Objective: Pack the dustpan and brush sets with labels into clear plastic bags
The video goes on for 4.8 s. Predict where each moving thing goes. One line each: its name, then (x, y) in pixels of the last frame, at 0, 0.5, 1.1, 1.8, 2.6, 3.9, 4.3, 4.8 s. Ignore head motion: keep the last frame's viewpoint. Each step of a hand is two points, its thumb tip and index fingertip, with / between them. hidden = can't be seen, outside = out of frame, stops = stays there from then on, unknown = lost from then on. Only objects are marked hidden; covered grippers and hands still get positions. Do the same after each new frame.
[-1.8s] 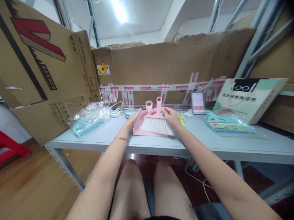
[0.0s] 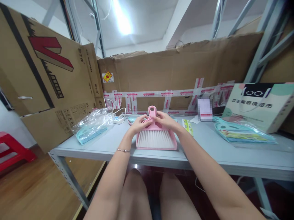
pink dustpan: (156, 134) (153, 129) (152, 129) (154, 129) (149, 127) (153, 121) (155, 121) (165, 119)
pink brush with white bristles: (154, 131) (153, 126) (151, 126) (153, 129) (148, 124) (152, 121) (153, 121) (162, 119)
yellow-green paper label: (187, 126) (187, 126) (187, 126) (187, 127) (149, 129) (152, 124) (154, 123) (164, 122)
clear plastic bag: (96, 119) (96, 119) (96, 119) (96, 119) (96, 119) (96, 119) (95, 119) (112, 121)
left hand: (153, 121)/(148, 122) (151, 117)/(151, 121) (149, 117)/(150, 119) (149, 120)/(149, 121) (145, 116)/(144, 123) (151, 122)/(147, 116) (109, 123)/(107, 122) (116, 134)/(120, 136)
right hand: (151, 117)/(151, 118) (153, 115)/(156, 115) (154, 117)/(156, 118) (181, 125)/(187, 123) (151, 125)/(155, 121) (155, 123)/(156, 119) (157, 122)/(159, 119) (166, 121)/(168, 117)

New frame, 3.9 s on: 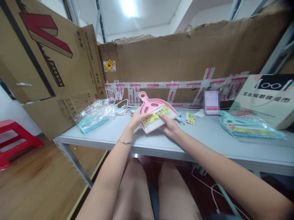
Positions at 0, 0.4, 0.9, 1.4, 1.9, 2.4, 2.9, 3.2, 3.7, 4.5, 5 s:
pink dustpan: (156, 113) (158, 113) (168, 112) (172, 119) (166, 128) (166, 122) (162, 119) (160, 120) (154, 118) stops
pink brush with white bristles: (154, 113) (156, 113) (166, 112) (170, 119) (165, 129) (165, 123) (161, 119) (159, 120) (154, 118) stops
yellow-green paper label: (155, 116) (157, 115) (167, 114) (171, 120) (167, 130) (165, 125) (162, 122) (160, 123) (155, 120) stops
clear plastic bag: (97, 110) (97, 109) (114, 112) (110, 110) (150, 102) (159, 106) (157, 107) (155, 108) (151, 110) (152, 114) (151, 114)
left hand: (154, 114)/(150, 108) (110, 115)/(108, 113) (117, 125)/(122, 127) (124, 121)/(125, 122) (138, 109)/(138, 110) (149, 118)/(154, 117) unknown
right hand: (158, 115)/(159, 111) (160, 114)/(162, 111) (169, 114)/(171, 110) (174, 119)/(176, 114) (168, 127)/(169, 123) (168, 124)/(170, 118) (166, 122)/(167, 118) (162, 122)/(165, 118) (164, 118)/(164, 116) (166, 126)/(162, 118) (165, 126)/(163, 119)

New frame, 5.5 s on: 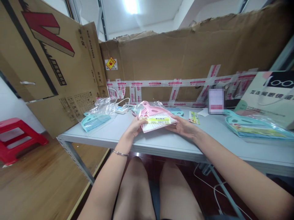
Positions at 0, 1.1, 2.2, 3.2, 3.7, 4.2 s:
pink dustpan: (155, 117) (156, 118) (161, 111) (155, 109) (157, 106) (158, 104)
pink brush with white bristles: (154, 117) (155, 118) (160, 110) (154, 108) (157, 105) (157, 103)
yellow-green paper label: (157, 120) (157, 118) (160, 115) (156, 113) (157, 113) (159, 115)
clear plastic bag: (153, 112) (155, 115) (160, 113) (155, 111) (157, 108) (158, 107)
left hand: (149, 122)/(149, 115) (149, 119)/(149, 116) (155, 124)/(145, 109) (147, 114)/(146, 115) (147, 114)/(141, 120) (147, 116)/(139, 113)
right hand: (168, 119)/(165, 117) (167, 123)/(165, 117) (169, 119)/(171, 119) (164, 128)/(167, 113) (170, 114)/(174, 119) (171, 117)/(176, 107)

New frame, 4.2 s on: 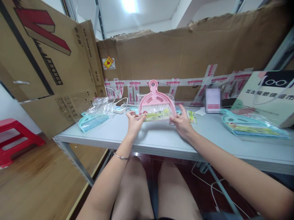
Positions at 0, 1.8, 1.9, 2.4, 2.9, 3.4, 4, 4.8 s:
pink dustpan: (156, 104) (251, 119) (249, 119) (249, 120) stops
pink brush with white bristles: (155, 103) (250, 118) (248, 118) (248, 119) (245, 119) stops
yellow-green paper label: (157, 115) (252, 125) (251, 125) (250, 124) stops
clear plastic bag: (156, 106) (252, 122) (250, 123) stops
teal dustpan: (133, 110) (133, 110) (133, 110) (142, 110) (138, 102) (156, 116) (160, 116) (159, 117)
teal brush with grey bristles: (175, 112) (175, 112) (175, 112) (175, 112) (175, 112) (178, 113) (180, 114) (194, 96)
left hand: (145, 116)/(137, 113) (143, 116)/(146, 121) (142, 116)/(146, 120) (139, 115)/(139, 115) (129, 97)/(124, 94) (152, 94)/(155, 93) (154, 111)/(156, 108) (152, 112)/(156, 108)
right hand: (169, 117)/(174, 106) (267, 115)/(287, 129) (263, 116)/(278, 129) (271, 109)/(291, 115) (268, 112)/(286, 104) (164, 109)/(165, 109) (174, 117)/(175, 115) (212, 81)/(212, 89)

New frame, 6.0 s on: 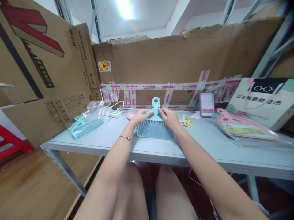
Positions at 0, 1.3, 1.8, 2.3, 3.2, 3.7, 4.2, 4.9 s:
teal dustpan: (156, 124) (154, 122) (148, 117) (148, 111) (153, 108) (158, 113) (155, 115) (155, 115)
teal brush with grey bristles: (155, 122) (153, 120) (148, 116) (148, 110) (152, 107) (157, 112) (155, 114) (155, 115)
yellow-green paper label: (187, 121) (188, 119) (154, 113) (152, 110) (155, 105) (160, 113) stops
clear plastic bag: (96, 111) (96, 111) (96, 111) (96, 111) (96, 111) (96, 111) (96, 109) (135, 99)
left hand: (155, 112)/(154, 117) (151, 110)/(146, 117) (144, 106)/(143, 112) (139, 102)/(140, 107) (150, 112)/(148, 105) (144, 106)/(141, 104) (104, 117)/(104, 115) (131, 107)/(130, 97)
right hand: (158, 110)/(159, 115) (180, 118)/(188, 115) (158, 112)/(154, 111) (149, 121)/(146, 114) (163, 110)/(168, 105) (159, 112)/(157, 111) (157, 113)/(158, 112) (157, 114)/(157, 112)

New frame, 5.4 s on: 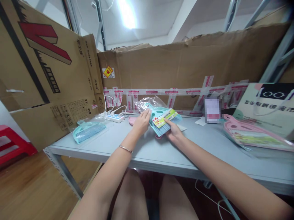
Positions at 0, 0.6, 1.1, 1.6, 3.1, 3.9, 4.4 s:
teal dustpan: (163, 119) (165, 118) (162, 117) (161, 122) (160, 123) (158, 115) (157, 117)
teal brush with grey bristles: (162, 119) (164, 118) (161, 117) (161, 121) (160, 122) (158, 114) (157, 115)
yellow-green paper label: (165, 118) (167, 117) (163, 119) (161, 124) (158, 120) (158, 113) (157, 115)
clear plastic bag: (152, 107) (152, 108) (153, 110) (157, 112) (159, 120) (157, 117) (157, 120)
left hand: (146, 121)/(153, 111) (141, 110)/(138, 107) (158, 123)/(154, 117) (153, 125)/(151, 117) (152, 128)/(153, 119) (148, 119)/(145, 120) (147, 117)/(143, 116)

